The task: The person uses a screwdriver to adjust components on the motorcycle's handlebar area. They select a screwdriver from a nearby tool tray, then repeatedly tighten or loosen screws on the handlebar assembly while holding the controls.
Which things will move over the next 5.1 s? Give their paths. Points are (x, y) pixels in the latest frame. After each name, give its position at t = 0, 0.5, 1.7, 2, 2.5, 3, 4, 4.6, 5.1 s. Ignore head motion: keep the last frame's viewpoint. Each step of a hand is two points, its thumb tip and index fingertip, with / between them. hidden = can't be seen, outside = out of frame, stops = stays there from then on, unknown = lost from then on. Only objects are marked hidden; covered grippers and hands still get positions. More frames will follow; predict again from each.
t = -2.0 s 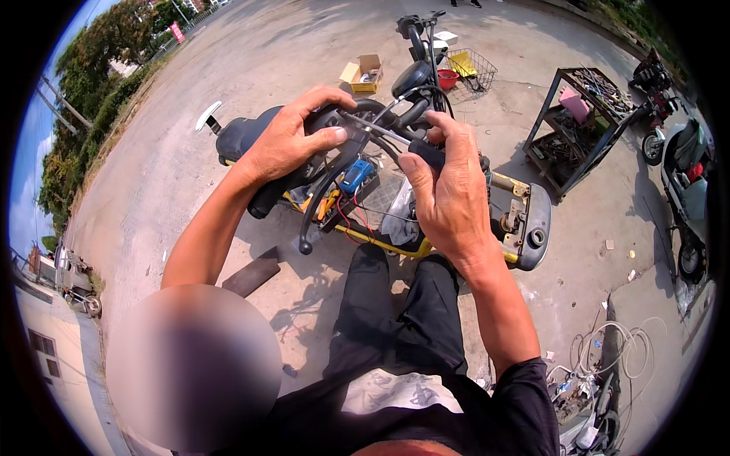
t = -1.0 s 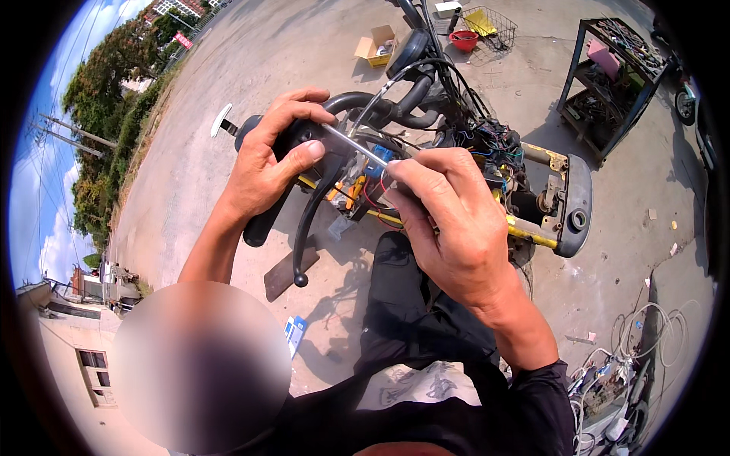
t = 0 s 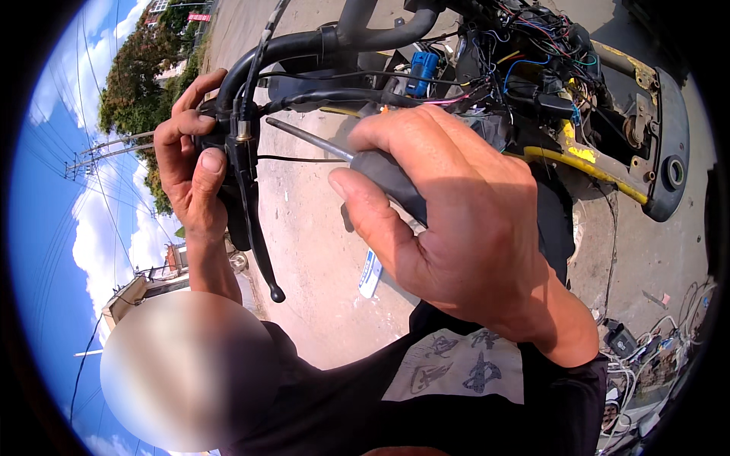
black-handled screwdriver: (356, 160) (331, 149) (350, 108) (335, 138) (367, 121) (352, 132) (358, 132) (342, 149) (344, 154)
left hand: (214, 150)/(207, 112) (207, 156)/(199, 116) (262, 114)/(255, 86) (258, 121)/(252, 95) (261, 119)/(256, 90) (261, 121)/(254, 92) (255, 128)/(252, 98) stops
right hand: (362, 186)/(372, 146) (340, 183)/(350, 144) (356, 145)/(363, 115) (333, 144)/(308, 84) (363, 133)/(377, 88) (379, 150)/(360, 112) (384, 153)/(365, 124) (365, 166)/(324, 145) (375, 164)/(334, 145)

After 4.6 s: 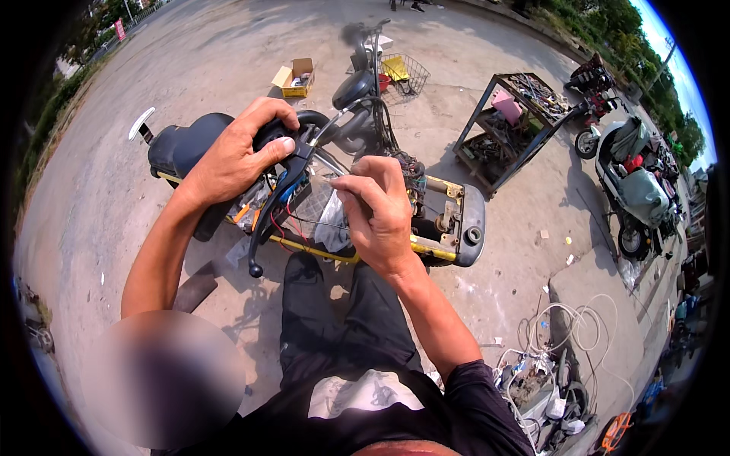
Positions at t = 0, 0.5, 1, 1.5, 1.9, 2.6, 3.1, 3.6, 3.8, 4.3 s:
right hand: (344, 192)/(345, 171) (349, 193)/(356, 171) (347, 190)/(351, 168) (347, 189)/(356, 167) (350, 185)/(364, 158) (348, 194)/(352, 180) (344, 187)/(350, 173) (343, 186)/(352, 174) (344, 190)/(346, 179) (340, 204)/(340, 185)

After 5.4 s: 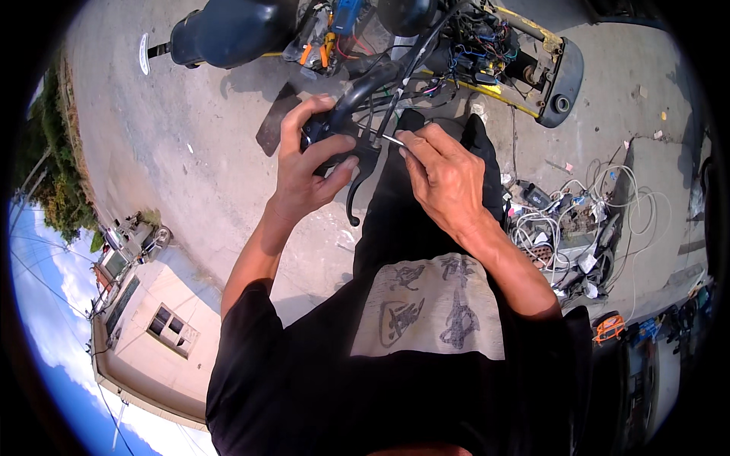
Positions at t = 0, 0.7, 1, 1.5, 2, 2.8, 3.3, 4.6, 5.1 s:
black-handled screwdriver: (403, 145) (449, 153) (406, 143) (418, 129) (436, 142) (436, 157) (440, 161) (445, 161) (429, 150)
black handlebar switch housing: (318, 128) (320, 130) (326, 124) (326, 127) (323, 120) (321, 128) (327, 128) (333, 124) (319, 122)
black brake lever with mount: (360, 176) (360, 176) (359, 180) (361, 177) (368, 177) (378, 186) (382, 187) (374, 192) (365, 183)
left hand: (353, 159)/(351, 142) (353, 158)/(352, 142) (353, 153)/(350, 135) (350, 145)/(329, 91) (332, 131)/(339, 91) (334, 148)/(346, 103) (336, 149)/(352, 105) (323, 132)/(348, 101) (309, 133)/(327, 96)
right hand: (407, 152)/(406, 140) (407, 162)/(409, 150) (355, 142)/(361, 120) (365, 130)/(371, 115) (389, 139)/(390, 121) (411, 151)/(414, 130) (407, 161)/(414, 136) (393, 163)/(398, 140) (377, 154)/(380, 132)

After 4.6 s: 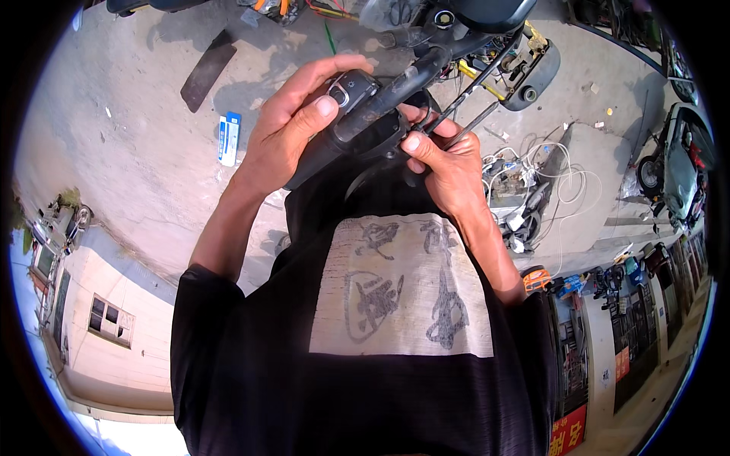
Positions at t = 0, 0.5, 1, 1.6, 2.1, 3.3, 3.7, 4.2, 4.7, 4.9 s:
black-handled screwdriver: (451, 142) (430, 128) (424, 123) (409, 113) (422, 112) (437, 127) (422, 117) stops
black handlebar switch housing: (351, 91) (330, 85) (320, 86) (307, 86) (324, 84) (332, 95) (326, 98) (324, 103) (331, 107) (334, 107)
black brake lever with mount: (374, 166) (361, 155) (357, 152) (350, 146) (352, 144) (367, 151) (355, 151) stops
left hand: (334, 97)/(359, 64) (317, 96)/(333, 53) (309, 98)/(321, 53) (291, 91)/(307, 49) (307, 96)/(331, 50) (326, 108)/(336, 63) (327, 120)/(333, 67) (330, 131)/(336, 72) (335, 138)/(346, 73) (344, 145)/(348, 67)
right hand: (399, 138)/(398, 112) (379, 125)/(377, 100) (373, 123)/(367, 102) (367, 119)/(355, 98) (386, 119)/(371, 93) (386, 121)/(382, 98) (364, 118)/(366, 103) stops

